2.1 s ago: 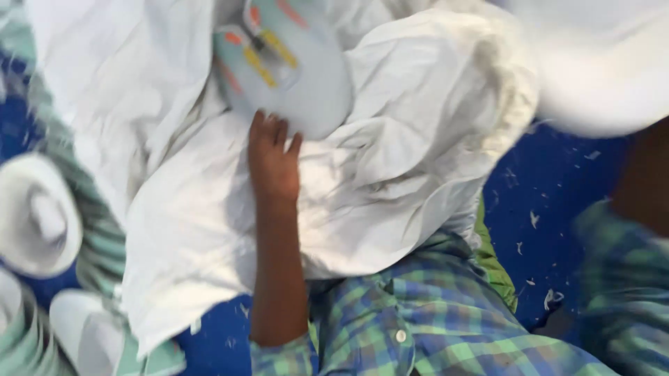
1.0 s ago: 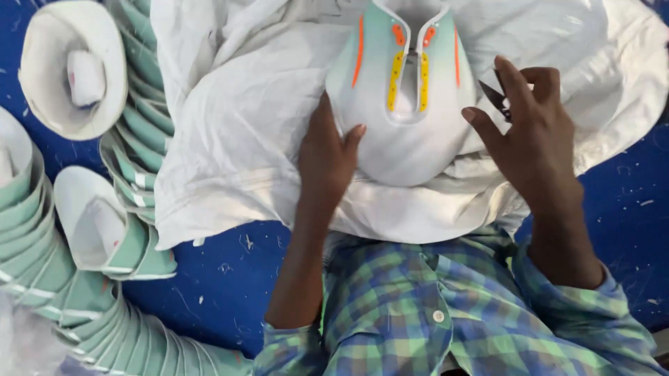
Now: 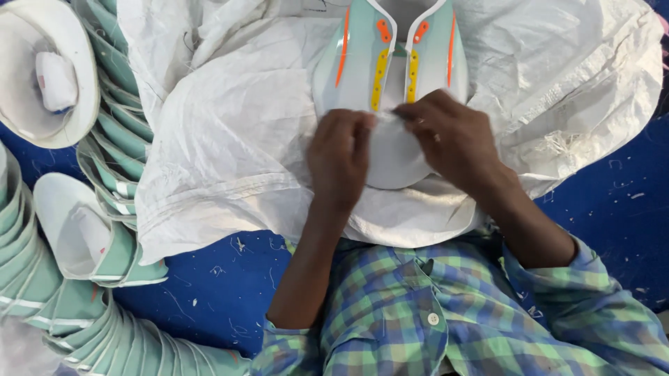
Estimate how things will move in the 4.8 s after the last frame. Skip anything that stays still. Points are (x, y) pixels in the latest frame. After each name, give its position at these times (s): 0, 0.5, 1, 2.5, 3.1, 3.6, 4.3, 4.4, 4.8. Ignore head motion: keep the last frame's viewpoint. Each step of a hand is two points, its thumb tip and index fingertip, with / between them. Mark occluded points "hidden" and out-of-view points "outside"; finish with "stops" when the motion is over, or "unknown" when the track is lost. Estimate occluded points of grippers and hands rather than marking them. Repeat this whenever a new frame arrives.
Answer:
mint and white shoe upper with orange stripes: (392, 84) (420, 85) (397, 116) (389, 106) (394, 104) (399, 105) (392, 104) (394, 107) (396, 111)
small dark thread snips: (403, 115) (508, 117) (500, 109) (452, 109) (411, 133) (436, 122) (457, 121) (456, 125) (452, 138)
left hand: (368, 122)/(364, 119) (367, 71)/(332, 22) (296, 93)/(275, 63) (401, 146)/(406, 138) (398, 123)/(395, 120) (219, 74)/(162, 53) (377, 134)/(385, 125) (372, 152)/(373, 143) (381, 181)/(362, 137)
right hand: (408, 130)/(401, 117) (512, 97)/(516, 67) (464, 107)/(483, 71) (453, 120)/(457, 100) (413, 147)/(410, 132) (429, 134)/(436, 112) (456, 124)/(453, 104) (449, 149)/(438, 145) (428, 143)/(428, 123)

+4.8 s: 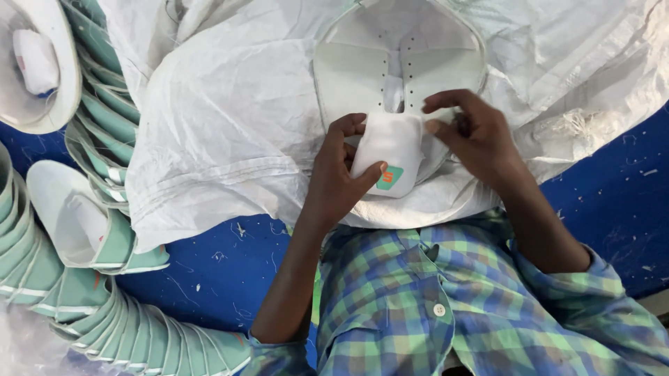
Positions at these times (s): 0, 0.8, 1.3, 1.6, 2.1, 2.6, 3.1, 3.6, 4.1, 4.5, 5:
mint and white shoe upper with orange stripes: (399, 92) (406, 88) (437, 64) (421, 60) (425, 55) (394, 46) (372, 75) (382, 81) (373, 85) (372, 85) (382, 84)
small dark thread snips: (458, 121) (513, 96) hidden hidden hidden (611, 36) (480, 100) (495, 118) (472, 107) (514, 77) (475, 96)
left hand: (383, 166)/(364, 119) (384, 10)/outside (419, 59)/(421, 18) (301, 31)/(301, 33) (113, 19)/outside (351, 137)/(308, 83) (387, 159)/(379, 121) (405, 168)/(402, 157) (397, 164)/(392, 136) (399, 160)/(393, 135) (410, 163)/(406, 137)
right hand: (432, 126)/(433, 105) (483, 101)/(485, 91) (466, 93)/(488, 62) (466, 90)/(489, 62) (486, 74)/(503, 41) (549, 32)/(552, 21) (433, 104)/(430, 89) (456, 96)/(458, 93) (418, 102)/(431, 85) (484, 63)/(484, 69) (433, 80)/(449, 80)

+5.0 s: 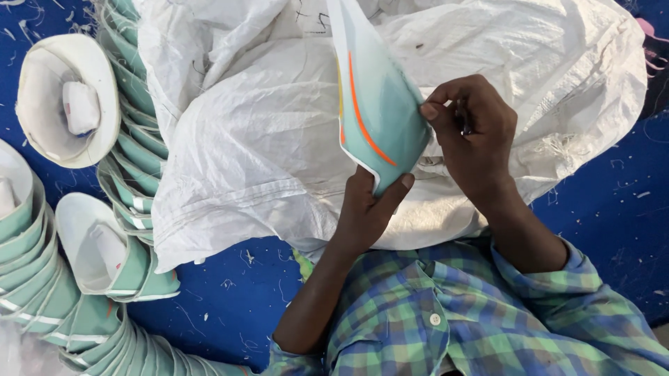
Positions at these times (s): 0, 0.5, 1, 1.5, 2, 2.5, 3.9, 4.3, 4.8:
mint and white shoe upper with orange stripes: (378, 110) (383, 112) (338, 93) (348, 95) (357, 95) (390, 86) (365, 93) (353, 91) (335, 88)
small dark thread snips: (462, 117) (490, 101) (446, 111) (408, 119) (411, 110) (467, 99) (448, 106) (457, 94) (471, 94)
left hand: (407, 179)/(403, 156) (407, 180)/(401, 154) (357, 150)/(327, 129) (360, 122)/(355, 122) (374, 130)/(366, 134) (341, 160)/(316, 138) (370, 150)/(361, 134) (353, 143)/(343, 124) (325, 131)/(315, 117)
right hand: (424, 105)/(437, 104) (475, 83)/(467, 93) (391, 126)/(391, 129) (393, 136)/(398, 93) (397, 113)/(398, 91) (427, 104)/(427, 87) (412, 105)/(427, 102) (428, 92)/(434, 81) (449, 102)/(449, 114)

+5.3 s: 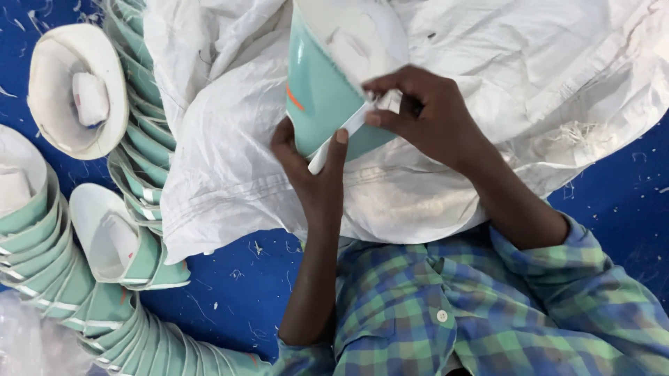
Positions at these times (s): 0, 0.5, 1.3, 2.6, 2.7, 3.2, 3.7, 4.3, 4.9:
mint and white shoe upper with orange stripes: (343, 75) (356, 64) (370, 67) (381, 77) (383, 80) (398, 91) (396, 88) (396, 94) (437, 45)
small dark thread snips: (454, 100) (423, 113) (385, 114) (447, 109) (455, 114) (485, 112) (436, 126) (442, 124) (477, 113)
left hand: (343, 133)/(292, 113) (381, 115)/(373, 104) (366, 119)/(361, 111) (274, 146)/(258, 131) (369, 146)/(339, 100) (411, 115)/(395, 121) (413, 108)/(394, 112) (349, 86)/(372, 95) (288, 126)/(300, 110)
right hand: (376, 117)/(381, 71) (391, 115)/(399, 105) (383, 123)/(383, 95) (402, 127)/(405, 77) (407, 135)/(414, 74) (438, 110)/(451, 76) (414, 137)/(411, 110) (419, 135)/(421, 105) (476, 105)/(490, 94)

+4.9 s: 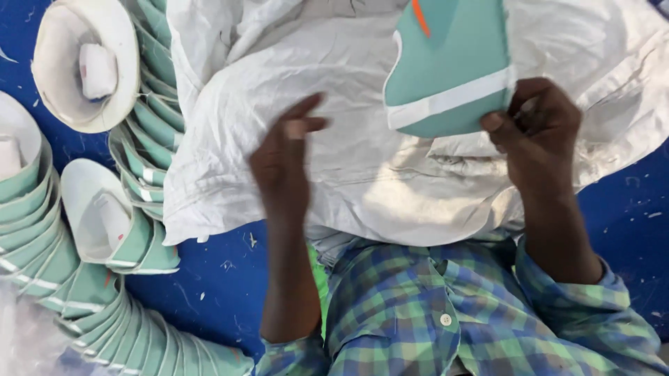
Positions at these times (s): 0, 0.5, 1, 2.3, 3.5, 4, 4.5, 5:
mint and white shoe upper with orange stripes: (452, 57) (455, 61) (503, 55) (409, 92) (388, 106) (405, 114) (390, 111) (431, 71)
small dark thread snips: (488, 124) (522, 116) (546, 103) (578, 98) (480, 130) (500, 119) (521, 109) (542, 98)
left hand: (306, 122)/(317, 109) (431, 153)/(418, 98) (319, 123)/(311, 116) (395, 146)/(377, 102) (364, 151)/(355, 104) (360, 160)/(364, 109) (368, 158)/(356, 111) (413, 164)/(424, 138)
right hand: (487, 117)/(500, 107) (483, 120)/(491, 99) (518, 102)/(530, 102) (567, 78)/(561, 84) (488, 100)/(455, 73) (445, 130)/(427, 117) (469, 103)/(459, 102) (526, 86)/(528, 97)

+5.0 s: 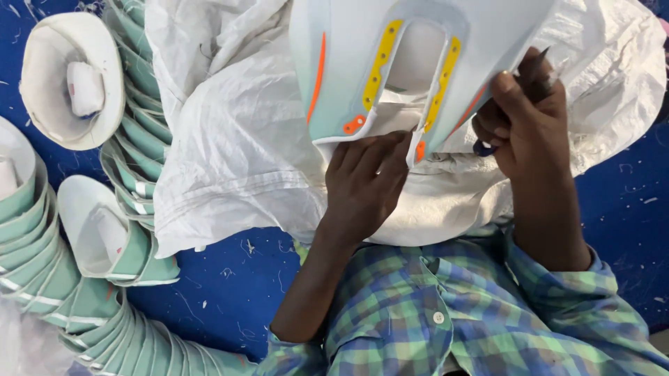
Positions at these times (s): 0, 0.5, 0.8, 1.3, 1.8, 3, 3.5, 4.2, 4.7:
mint and white shoe upper with orange stripes: (413, 68) (454, 74) (427, 82) (459, 96) (397, 119) (384, 100) (392, 87) (412, 93) (410, 100)
small dark thread snips: (528, 89) (558, 71) (468, 151) (466, 142) (465, 130) (426, 155) (415, 121) (437, 103) (488, 122)
left hand: (402, 162)/(409, 136) (371, 153)/(324, 119) (405, 144)/(416, 134) (433, 166)/(435, 125) (407, 151)/(372, 108) (360, 82)/(351, 80) (352, 89)/(346, 97) (258, 107)/(267, 101) (389, 138)/(384, 105)
right hand: (510, 78)/(514, 88) (559, 59)/(537, 73) (487, 102)/(468, 94) (517, 74)/(498, 76) (416, 158)/(435, 104) (395, 180)/(397, 128) (398, 127)/(409, 86) (412, 112)/(432, 88) (436, 116)/(458, 79)

